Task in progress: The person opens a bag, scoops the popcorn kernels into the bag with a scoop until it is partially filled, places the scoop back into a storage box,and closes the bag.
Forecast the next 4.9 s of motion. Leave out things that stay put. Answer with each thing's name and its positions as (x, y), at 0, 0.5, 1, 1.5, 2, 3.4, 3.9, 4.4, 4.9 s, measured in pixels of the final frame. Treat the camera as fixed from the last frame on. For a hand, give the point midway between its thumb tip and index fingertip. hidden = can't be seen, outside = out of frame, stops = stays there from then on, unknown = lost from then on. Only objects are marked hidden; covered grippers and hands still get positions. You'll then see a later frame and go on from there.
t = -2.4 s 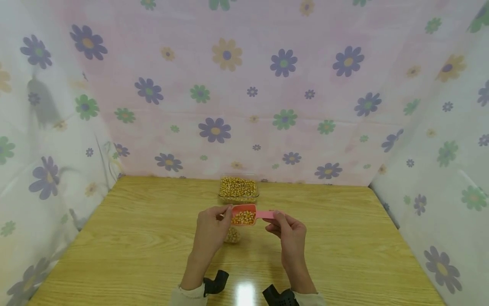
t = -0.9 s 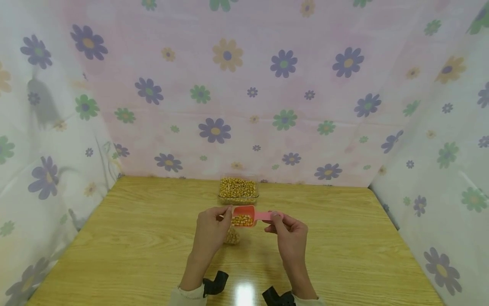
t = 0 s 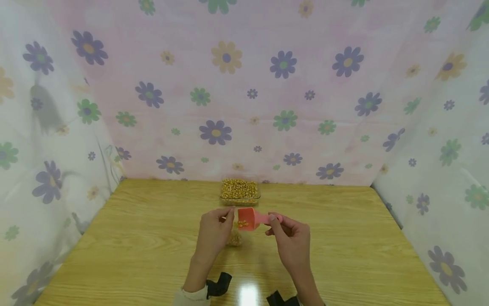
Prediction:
pink plastic scoop: (253, 219) (258, 216) (264, 211) (267, 189) (256, 189) (254, 187) (254, 188) (257, 205) (266, 210)
right hand: (264, 216) (266, 214) (275, 211) (269, 188) (256, 187) (267, 194) (269, 196) (275, 211) (285, 216)

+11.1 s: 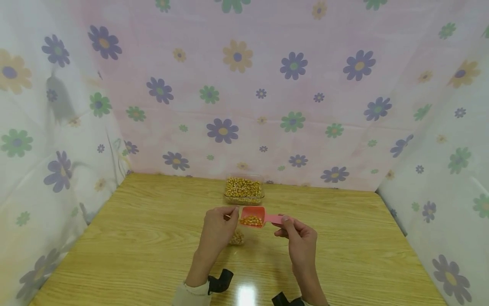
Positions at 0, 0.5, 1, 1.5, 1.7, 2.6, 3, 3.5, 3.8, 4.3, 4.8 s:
pink plastic scoop: (259, 218) (259, 217) (259, 217) (259, 217) (260, 218) (259, 217) (266, 216) (281, 204) (277, 185) (260, 188) (258, 191)
right hand: (276, 216) (277, 216) (276, 215) (275, 215) (275, 215) (274, 216) (279, 216) (293, 206) (281, 186) (263, 184) (267, 188)

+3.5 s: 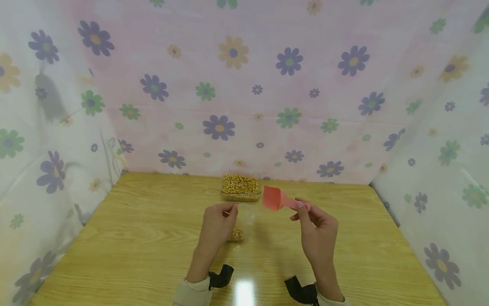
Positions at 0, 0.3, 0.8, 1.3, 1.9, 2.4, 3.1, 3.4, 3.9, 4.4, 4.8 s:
pink plastic scoop: (279, 200) (274, 181) (258, 184) (256, 188) (254, 187) (251, 186) (256, 200) (261, 204) (259, 206) (258, 208) (258, 210)
right hand: (291, 202) (278, 182) (260, 181) (264, 184) (267, 190) (266, 190) (276, 203) (280, 207) (279, 207) stops

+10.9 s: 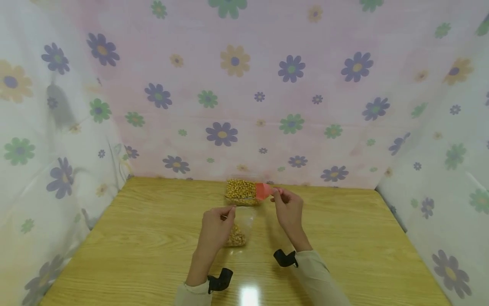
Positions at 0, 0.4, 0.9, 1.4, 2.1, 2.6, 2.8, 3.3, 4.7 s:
pink plastic scoop: (267, 190) (259, 190) (258, 193) (257, 191) (254, 191) (253, 196) (253, 200) (259, 209) (257, 213)
right hand: (267, 193) (264, 189) (268, 191) (269, 194) (270, 195) (270, 198) (271, 202) (278, 211) (276, 212)

